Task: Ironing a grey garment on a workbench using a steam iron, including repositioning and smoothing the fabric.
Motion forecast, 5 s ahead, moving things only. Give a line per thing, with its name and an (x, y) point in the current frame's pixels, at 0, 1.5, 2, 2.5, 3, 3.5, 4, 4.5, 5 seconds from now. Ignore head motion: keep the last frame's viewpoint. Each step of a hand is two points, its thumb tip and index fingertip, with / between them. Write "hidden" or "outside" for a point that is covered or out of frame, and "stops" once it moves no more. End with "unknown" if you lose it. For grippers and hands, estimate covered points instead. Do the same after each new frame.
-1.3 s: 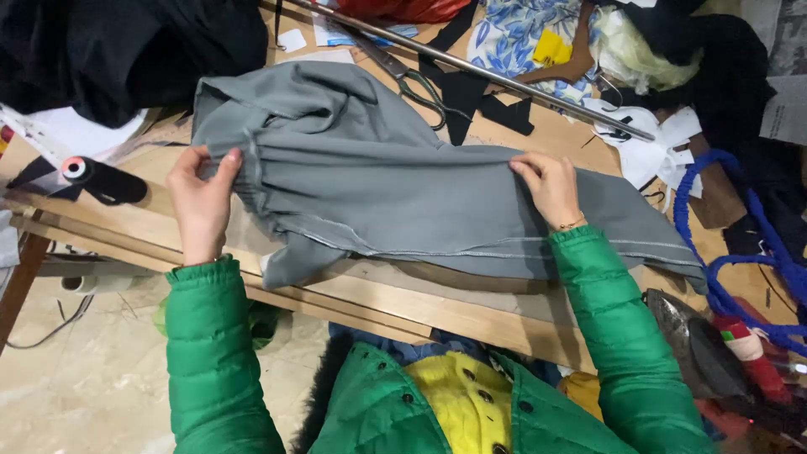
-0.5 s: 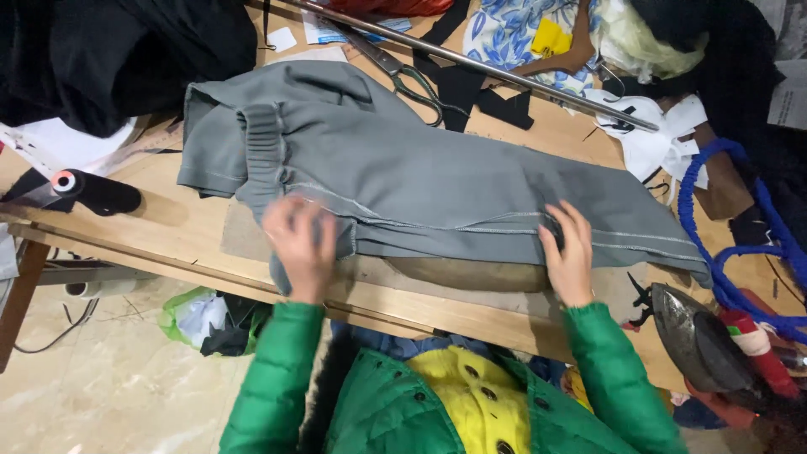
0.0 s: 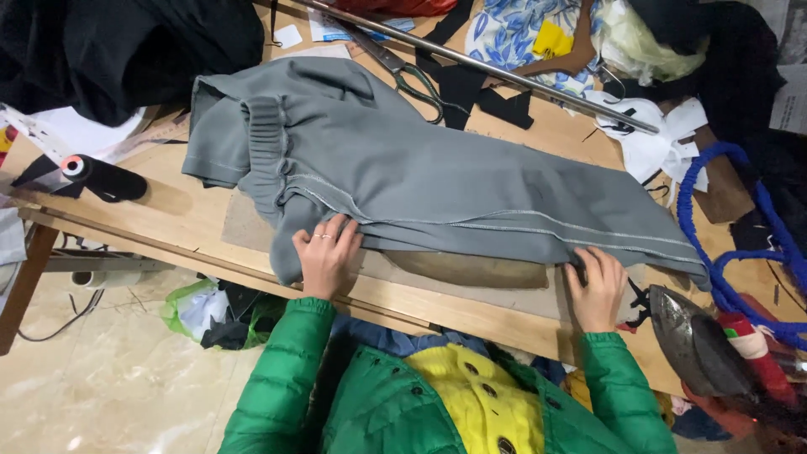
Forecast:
grey trousers: (410, 179) (380, 150) (448, 38) (445, 154) (437, 163) (437, 161) (434, 161) (430, 158) (427, 163)
left hand: (357, 229)/(355, 222) (300, 207)/(302, 195) (308, 97)/(317, 76) (358, 269)/(358, 263) (387, 261)/(393, 247) (374, 253)/(370, 243) (395, 255)/(394, 243) (402, 257)/(398, 236) (444, 263)/(430, 233)
right hand: (567, 265)/(578, 250) (662, 185)/(658, 180) (784, 107)/(787, 95) (649, 252)/(643, 245) (604, 247)/(598, 231) (459, 196)/(445, 192) (452, 178)/(446, 166) (507, 231)/(512, 191) (488, 257)/(487, 242)

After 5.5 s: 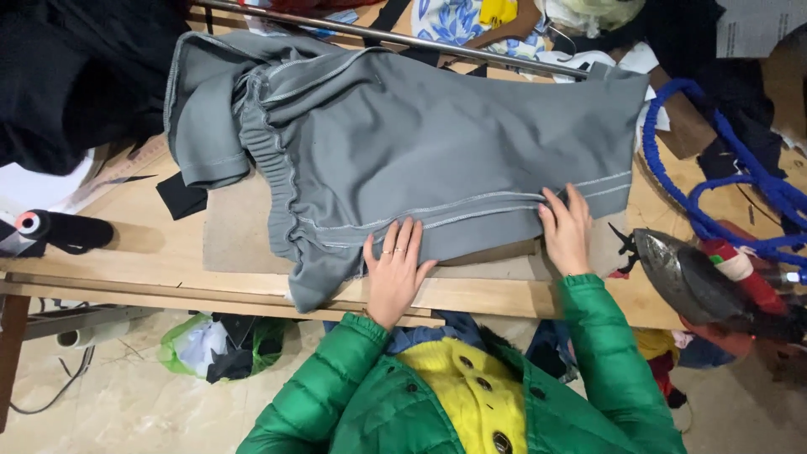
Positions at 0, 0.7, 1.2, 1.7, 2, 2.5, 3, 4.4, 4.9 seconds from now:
grey trousers: (397, 151) (410, 149) (422, 152) (423, 150) (414, 153) (385, 155) (382, 147) (393, 152) (386, 150)
steam iron with red handle: (706, 277) (706, 277) (806, 288) (744, 295) (687, 316) (486, 382) (419, 415) (540, 398) (453, 329)
left hand: (438, 259)/(420, 224) (499, 241)/(474, 212) (427, 244)/(405, 217) (420, 245)/(391, 222) (418, 248)/(388, 225) (380, 248)/(361, 232) (321, 223)/(290, 228) (319, 256)/(304, 248) (382, 257)/(357, 239)
right hand: (543, 206)/(545, 189) (583, 224)/(586, 194) (707, 267)/(739, 225) (703, 264)/(711, 267) (611, 241)/(603, 185) (473, 223)/(479, 192) (445, 232)/(456, 200) (512, 215)/(523, 185) (417, 237)/(432, 206)

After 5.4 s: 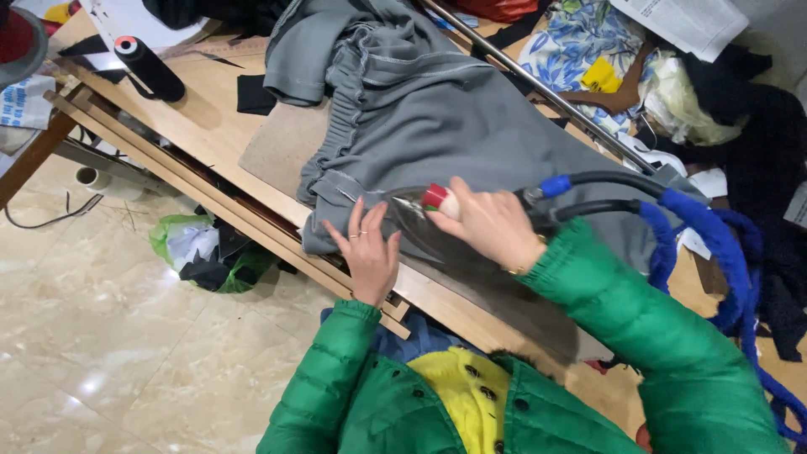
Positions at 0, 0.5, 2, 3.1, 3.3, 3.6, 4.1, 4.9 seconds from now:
grey trousers: (441, 132) (447, 140) (462, 157) (425, 150) (420, 144) (424, 142) (422, 137) (429, 136)
steam iron with red handle: (448, 223) (518, 247) (593, 312) (486, 236) (451, 209) (466, 213) (483, 226) (488, 224)
left hand: (400, 232)/(384, 204) (421, 236)/(410, 204) (388, 193)/(374, 194) (291, 164)/(277, 167) (296, 166)/(285, 167) (353, 194)/(322, 204) (415, 229)/(396, 195) (428, 237)/(407, 199)
right hand: (433, 217)/(459, 200) (514, 246)/(538, 229) (601, 306)/(608, 286) (473, 232)/(498, 217) (436, 197)/(462, 191) (454, 208)/(480, 199) (473, 220)/(500, 210) (478, 223)/(504, 212)

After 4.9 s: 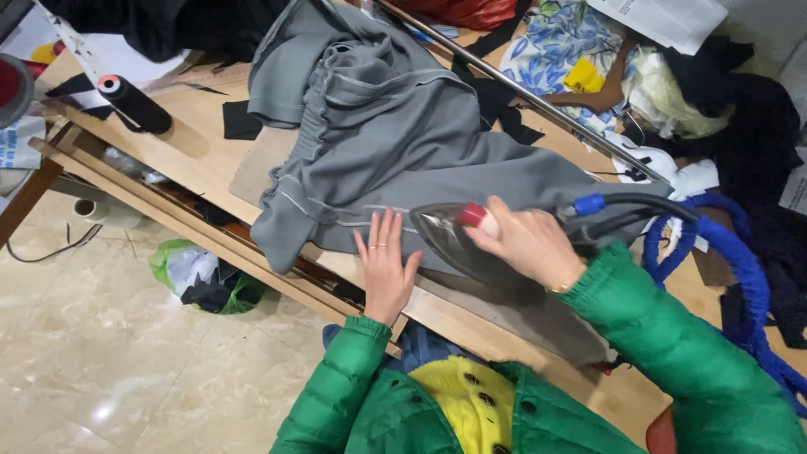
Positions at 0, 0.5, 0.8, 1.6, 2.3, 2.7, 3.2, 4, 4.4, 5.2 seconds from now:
grey trousers: (416, 151) (419, 161) (415, 153) (422, 168) (428, 168) (432, 178) (456, 168) (465, 162) (461, 170) (453, 174)
steam iron with red handle: (477, 240) (527, 254) (445, 226) (569, 311) (703, 413) (721, 423) stops
left hand: (423, 251)/(399, 215) (422, 254)/(404, 220) (401, 251)/(375, 219) (462, 267)/(451, 230) (438, 269)/(456, 260) (494, 276)/(501, 284) (363, 213)/(340, 191) (439, 251)/(429, 219) (412, 269)/(394, 258) (372, 213)/(368, 213)
right hand: (470, 235)/(496, 222) (528, 248)/(551, 238) (433, 219)/(456, 205) (578, 314)/(580, 288) (711, 419)/(732, 401) (561, 312)/(587, 264) (691, 239)/(677, 201) (497, 192)/(500, 173) (465, 195)/(466, 195) (543, 228)/(559, 213)

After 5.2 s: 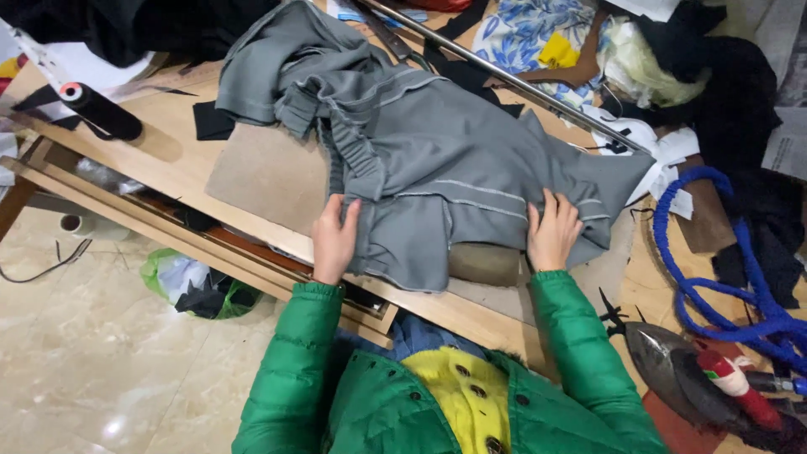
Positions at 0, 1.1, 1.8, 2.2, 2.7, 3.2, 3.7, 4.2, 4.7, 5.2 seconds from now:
grey trousers: (435, 158) (440, 176) (445, 184) (447, 185) (449, 177) (448, 182) (441, 178) (439, 173) stops
steam iron with red handle: (700, 376) (700, 376) (700, 376) (700, 376) (696, 378) (636, 352) (485, 276) (481, 270) (483, 270) (472, 265)
left hand: (356, 203)/(353, 203) (373, 210)/(365, 203) (446, 283)/(443, 245) (458, 283)/(450, 247) (467, 288)/(452, 246) (443, 279)/(426, 245) (424, 264)/(405, 242) (385, 232)/(363, 223) (387, 237)/(368, 221) (398, 239)/(394, 226)
right hand: (530, 205)/(545, 189) (486, 175)/(487, 174) (469, 282)/(468, 244) (515, 280)/(516, 253) (688, 372)/(727, 348) (653, 338)/(656, 299) (482, 268)/(499, 242) (481, 267)/(508, 250) (482, 272)/(508, 255) (463, 269)/(492, 250)

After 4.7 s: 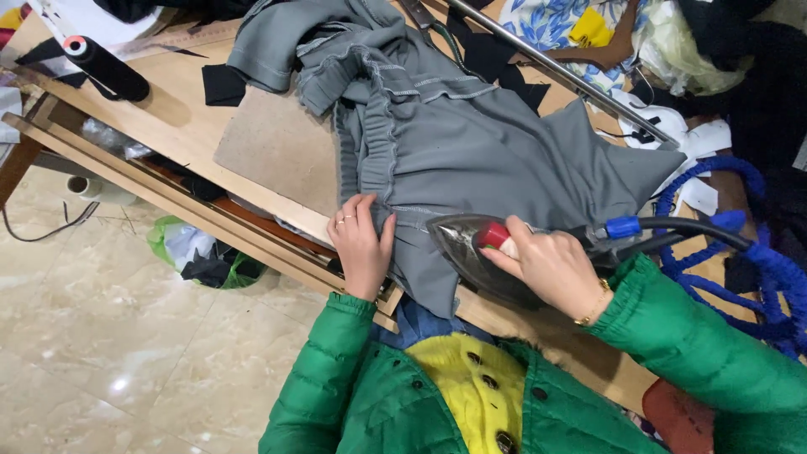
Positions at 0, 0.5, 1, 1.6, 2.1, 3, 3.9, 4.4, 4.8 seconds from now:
grey trousers: (454, 151) (456, 150) (454, 153) (453, 150) (452, 152) (461, 158) (458, 147) (393, 126) (369, 112)
steam iron with red handle: (494, 255) (482, 249) (542, 267) (481, 246) (542, 269) (686, 375) (704, 377) stops
left hand: (394, 215)/(375, 198) (406, 218)/(402, 204) (448, 256)/(444, 226) (418, 243)/(409, 219) (443, 251)/(437, 227) (486, 282)/(489, 235) (335, 225)/(343, 213) (220, 102)/(183, 60) (408, 182)/(420, 176)
right hand: (490, 257)/(518, 241) (471, 252)/(502, 235) (541, 271)/(568, 249) (476, 248)/(501, 223) (545, 266)/(573, 252) (725, 355)/(722, 369) (540, 258)/(546, 215) (540, 221)/(542, 208) (481, 244)/(478, 229)

